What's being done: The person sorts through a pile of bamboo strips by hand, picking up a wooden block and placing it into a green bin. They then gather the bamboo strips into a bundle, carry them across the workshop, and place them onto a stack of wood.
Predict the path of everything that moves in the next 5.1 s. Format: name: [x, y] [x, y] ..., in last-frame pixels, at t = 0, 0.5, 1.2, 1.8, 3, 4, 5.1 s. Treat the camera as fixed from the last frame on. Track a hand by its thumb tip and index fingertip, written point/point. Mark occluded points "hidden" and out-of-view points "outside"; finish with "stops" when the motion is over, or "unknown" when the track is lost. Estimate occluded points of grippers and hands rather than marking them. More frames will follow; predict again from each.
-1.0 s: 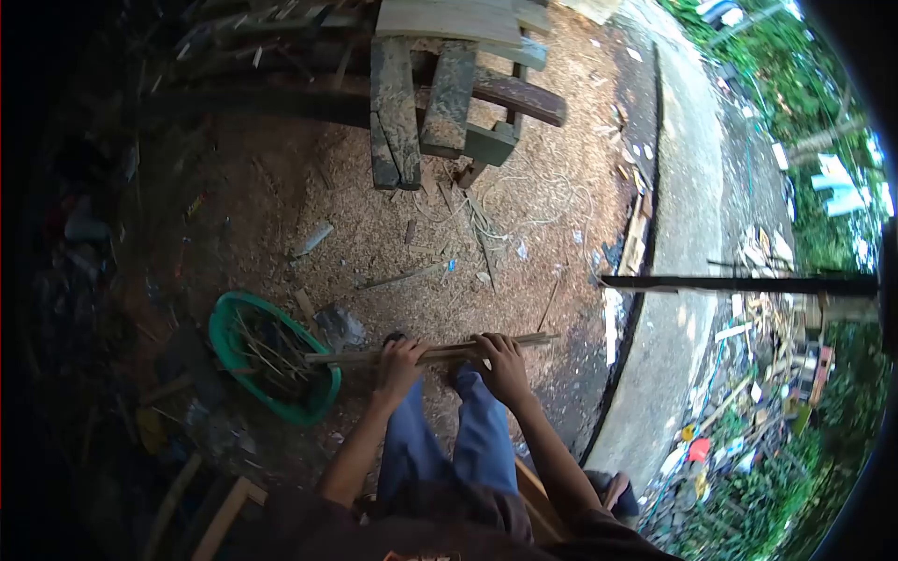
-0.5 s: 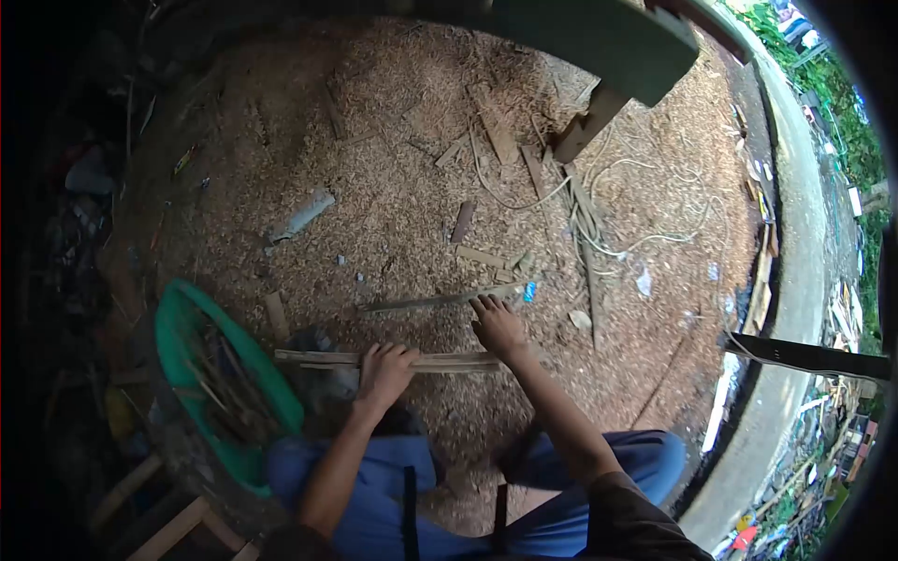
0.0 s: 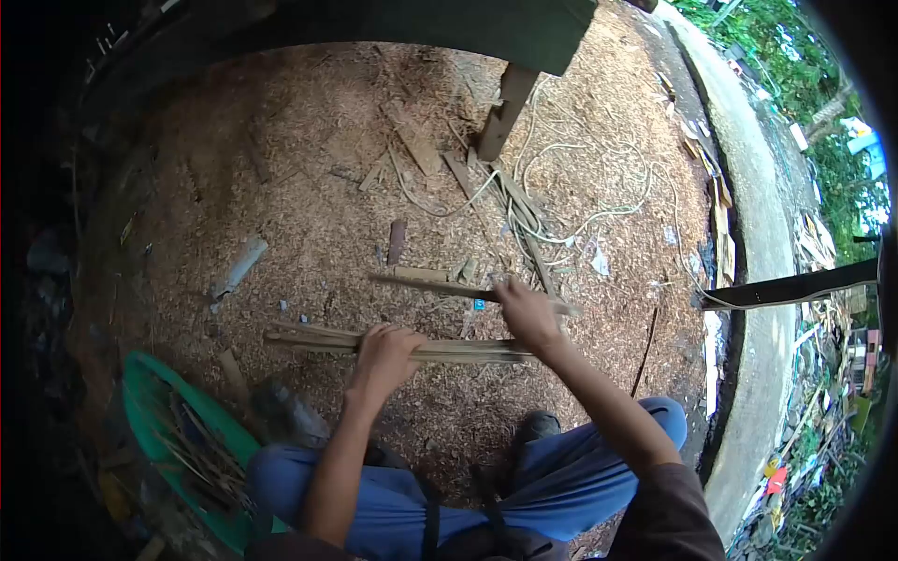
bundle of bamboo strips: [404, 346] [474, 345] [485, 338] [498, 356] [465, 348] [526, 262] [474, 244]
grey bamboo strip: [470, 292] [550, 276] [563, 250] [554, 339] hidden hidden hidden
thin brown bamboo strip: [539, 264] [539, 264] [546, 239] hidden hidden hidden hidden
left hand: [414, 365]/[421, 351] [475, 357]/[484, 342] [471, 340]/[485, 326] [474, 346]/[495, 337] [438, 352]/[448, 329] [512, 275]/[525, 251] [466, 251]/[476, 237]
right hand: [507, 308]/[500, 294] [564, 315]/[563, 298] [580, 306]/[579, 294] [568, 362]/[565, 351] [498, 353]/[494, 335] [559, 282]/[559, 243] [532, 212]/[534, 205]

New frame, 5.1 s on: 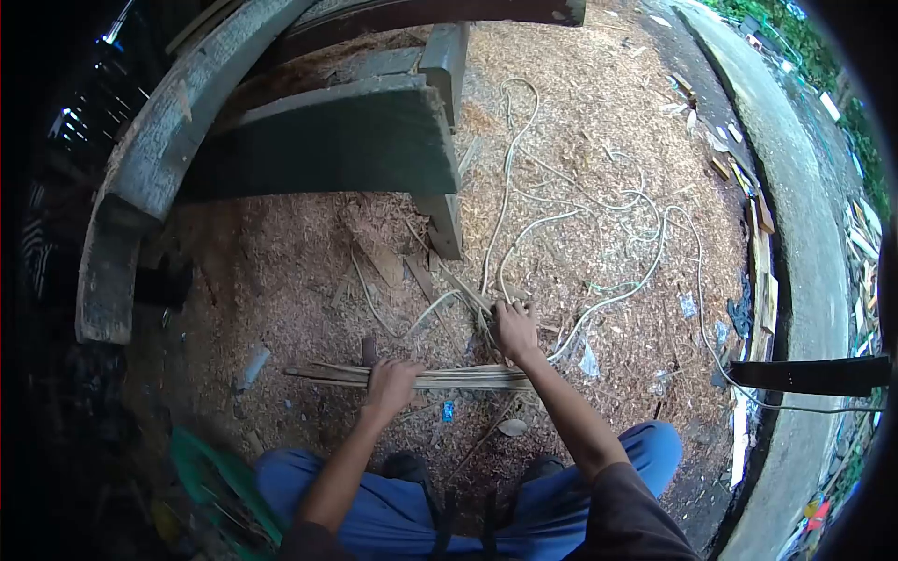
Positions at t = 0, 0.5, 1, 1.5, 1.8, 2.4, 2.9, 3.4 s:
bundle of bamboo strips: [418, 377] [461, 386] [461, 403] [478, 398] [486, 389] [550, 525] hidden hidden
flat tan bamboo strip: [480, 304] [526, 325] [538, 403] [554, 402] hidden hidden hidden hidden
left hand: [411, 386]/[420, 371] [454, 387]/[469, 375] [435, 397]/[441, 386] [449, 398]/[456, 369] [448, 393]/[456, 369] [488, 531]/[507, 483] unknown
right hand: [498, 320]/[502, 310] [516, 333]/[518, 310] [473, 410]/[481, 382] [491, 410]/[480, 375] [505, 393]/[497, 364] [643, 505]/[658, 463] unknown

